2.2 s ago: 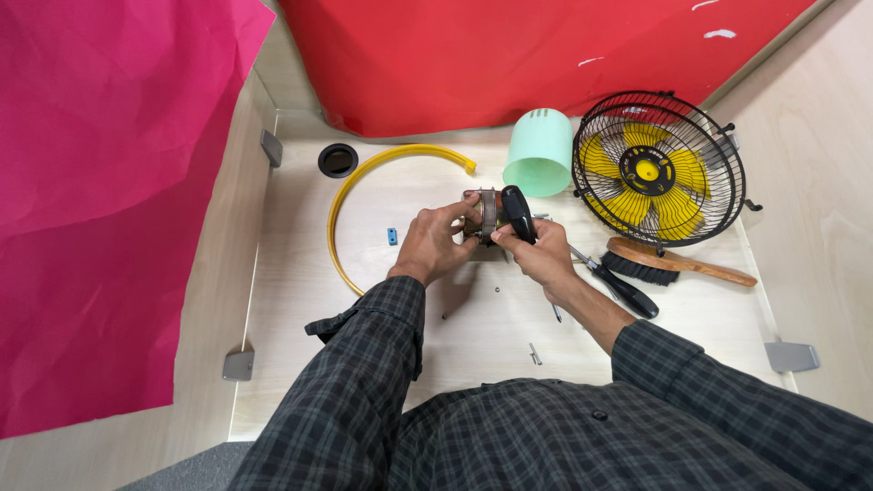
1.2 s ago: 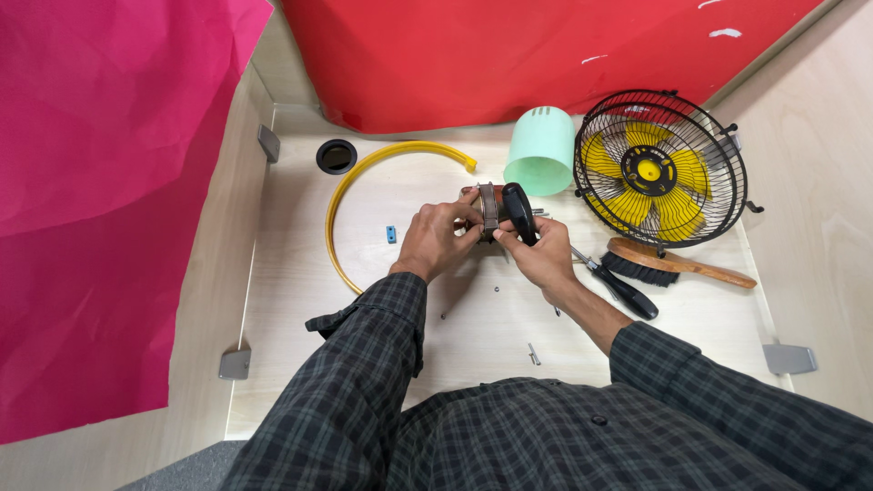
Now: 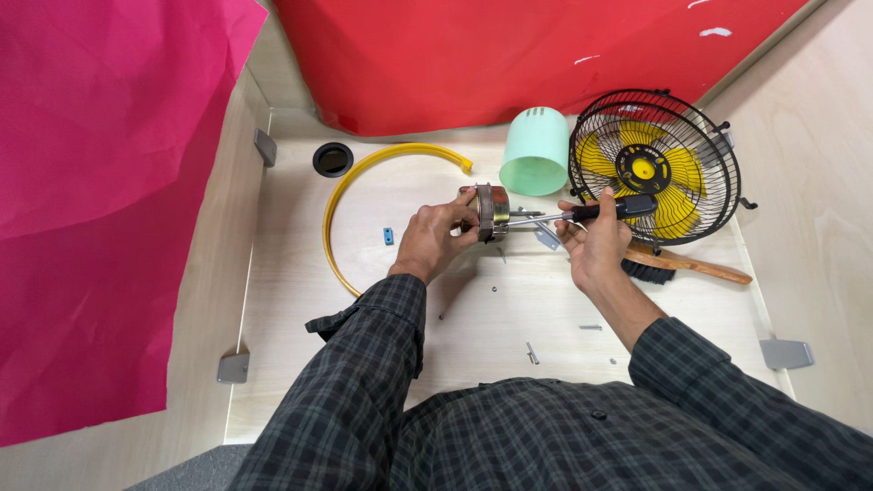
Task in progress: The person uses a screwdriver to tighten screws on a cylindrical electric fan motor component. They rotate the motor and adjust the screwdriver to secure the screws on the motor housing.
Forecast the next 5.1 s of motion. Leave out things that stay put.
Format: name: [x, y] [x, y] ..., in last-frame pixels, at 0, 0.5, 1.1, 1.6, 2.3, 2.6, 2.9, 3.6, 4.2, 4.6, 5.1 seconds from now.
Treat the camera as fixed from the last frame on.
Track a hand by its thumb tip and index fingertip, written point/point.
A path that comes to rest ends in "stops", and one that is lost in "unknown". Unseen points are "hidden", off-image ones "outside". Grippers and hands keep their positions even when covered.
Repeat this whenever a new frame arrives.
black-handled screwdriver: [589, 211] [583, 217] [580, 217] [577, 215] [588, 205] [532, 212] stops
right hand: [608, 188]/[591, 207] [599, 196]/[583, 211] [578, 203]/[575, 217] [580, 209]/[577, 208] [590, 177]/[580, 193] [493, 225]/[518, 227] [497, 224]/[517, 226] [494, 220]/[514, 225] [495, 221]/[518, 225] [493, 222]/[518, 227] [500, 217]/[521, 222]

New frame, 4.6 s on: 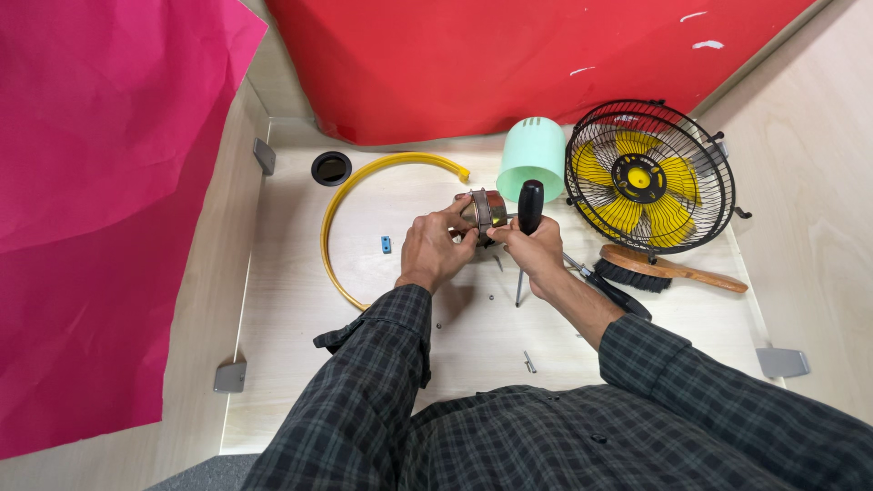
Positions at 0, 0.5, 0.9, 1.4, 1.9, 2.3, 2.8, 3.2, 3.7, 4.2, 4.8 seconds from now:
black-handled screwdriver: [529, 222] [532, 223] [531, 223] [532, 225] [578, 216] [595, 221] [587, 227] [586, 228] [586, 228] [584, 233] [581, 233]
right hand: [489, 232]/[514, 238] [496, 228]/[517, 232] [496, 231]/[517, 236] [498, 232]/[519, 238] [575, 186]/[563, 209] [619, 188]/[593, 216] [609, 196]/[582, 222] [610, 198]/[582, 224] [601, 199]/[581, 222] [577, 225]/[578, 230] [579, 223]/[571, 223]

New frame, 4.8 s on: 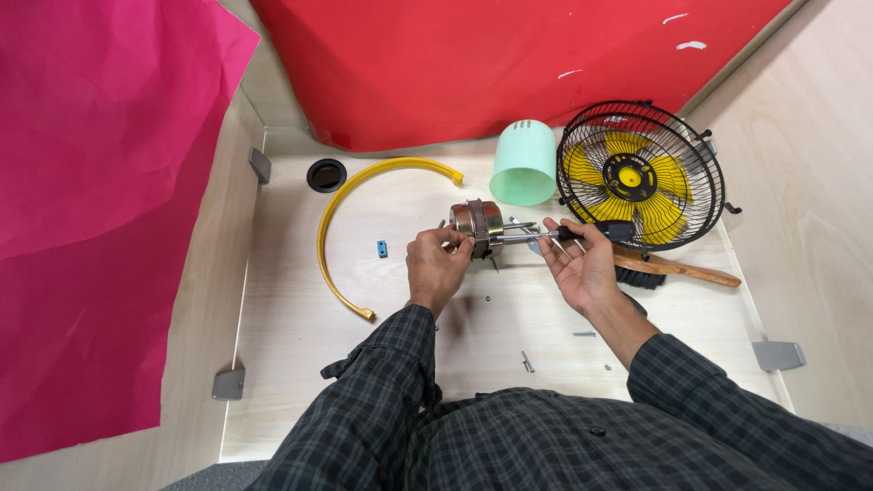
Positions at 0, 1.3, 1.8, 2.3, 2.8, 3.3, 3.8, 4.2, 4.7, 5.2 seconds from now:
black-handled screwdriver: [574, 233] [574, 229] [573, 234] [573, 239] [574, 234] [562, 206] [533, 231] [570, 227] [578, 237] [561, 233]
left hand: [471, 243]/[468, 243] [467, 242]/[460, 230] [469, 246]/[472, 227] [468, 248]/[471, 227] [470, 247]/[470, 226] [471, 246]/[467, 237] [469, 247]/[467, 242] [437, 258]/[437, 241] [475, 292]/[479, 282] [481, 248]/[450, 232]
right hand: [573, 224]/[565, 223] [572, 218]/[563, 222] [569, 220]/[562, 223] [561, 219]/[559, 231] [561, 219]/[561, 234] [533, 204]/[545, 212] [497, 247]/[521, 246] [535, 226]/[550, 236] [544, 250]/[564, 246] [533, 247]/[546, 239]

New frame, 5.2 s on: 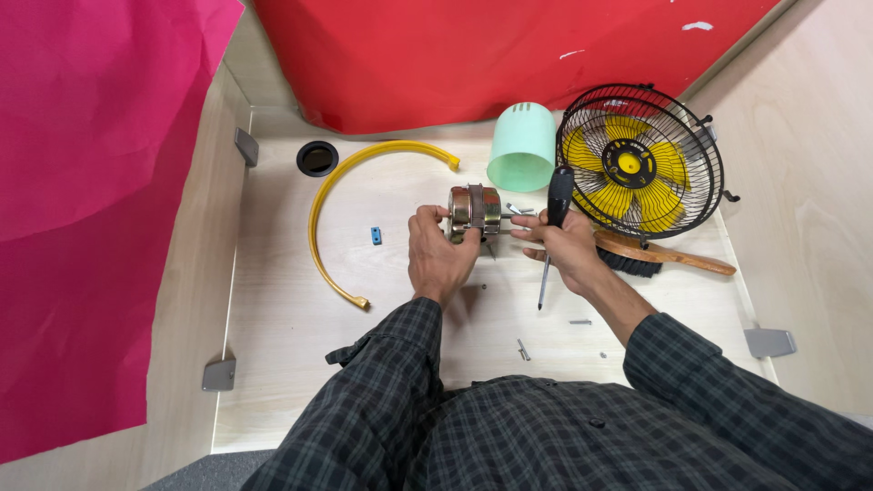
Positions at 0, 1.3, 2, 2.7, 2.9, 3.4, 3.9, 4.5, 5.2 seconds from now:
cylindrical metal fan motor: [475, 213] [457, 227] [447, 227] [443, 224] [442, 227] [456, 239] stops
black-handled screwdriver: [555, 217] [565, 220] [595, 210] [542, 240] [521, 239] [508, 226] [537, 226] [532, 211] [526, 205]
left hand: [475, 232]/[443, 216] [442, 222]/[424, 229] [428, 220]/[415, 225] [457, 269]/[452, 273] [441, 270]/[422, 254] [427, 260]/[426, 245] [464, 220]/[430, 212] [491, 268]/[445, 210] [487, 268]/[451, 212]
right hand: [527, 231]/[540, 224] [540, 240]/[547, 222] [570, 217]/[575, 210] [518, 267]/[528, 254] [492, 263]/[504, 254] [482, 250]/[480, 226] [508, 245]/[514, 241] [519, 215]/[520, 212] [518, 214]/[518, 213]

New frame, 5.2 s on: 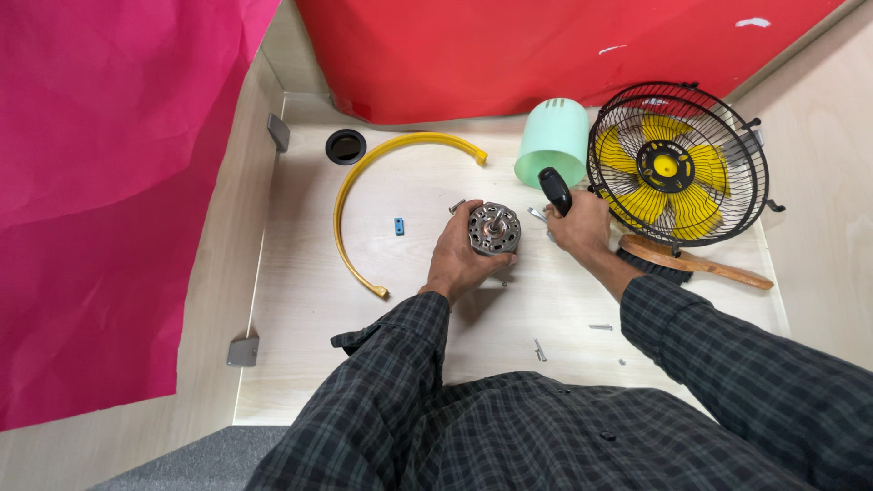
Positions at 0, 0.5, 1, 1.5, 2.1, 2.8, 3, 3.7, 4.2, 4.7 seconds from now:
cylindrical metal fan motor: [494, 230] [500, 229] [495, 230] [492, 230] [491, 229] [488, 204] [483, 194] stops
black-handled screwdriver: [562, 203] [566, 207] [573, 209] [563, 221] [558, 223] [564, 213] [585, 212] [534, 241] [537, 250] [530, 248]
left hand: [519, 265]/[485, 206] [513, 262]/[485, 196] [510, 270]/[468, 202] [508, 267]/[472, 209] [504, 267]/[473, 210] [493, 206]/[467, 181] [479, 191]/[455, 169] [459, 192]/[449, 178] [438, 250]/[440, 247] [453, 313]/[454, 299]
right hand: [553, 213]/[552, 211] [533, 219]/[542, 224] [534, 227]/[562, 222] [526, 238]/[556, 239] [526, 231]/[539, 236] [529, 228]/[549, 228] [549, 222]/[567, 223] [513, 270]/[530, 265] [509, 275]/[530, 265] [506, 273]/[520, 264]

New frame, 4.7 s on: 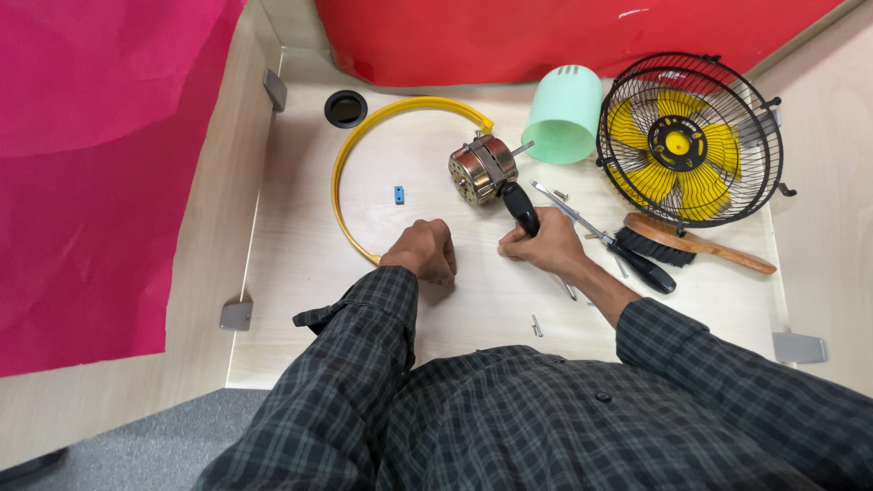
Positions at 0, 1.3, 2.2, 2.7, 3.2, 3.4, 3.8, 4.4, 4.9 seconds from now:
black-handled screwdriver: [529, 224] [532, 188] [560, 177] [578, 198] [589, 215] [593, 232] [593, 235] [570, 194] [563, 164]
left hand: [447, 286]/[449, 272] [474, 185]/[464, 183] [489, 197]/[481, 190] [490, 209]/[486, 208] [493, 229]/[493, 226] [502, 230]/[503, 226] [501, 229]/[499, 225] [508, 212]/[506, 206] [488, 196]/[480, 187]
right hand: [503, 249]/[518, 239] [492, 193]/[523, 205] [513, 180]/[544, 184] [539, 214]/[564, 211] [574, 246]/[587, 238] [591, 269]/[601, 248] [595, 260]/[601, 242] [550, 228]/[571, 215] [522, 188]/[537, 182]

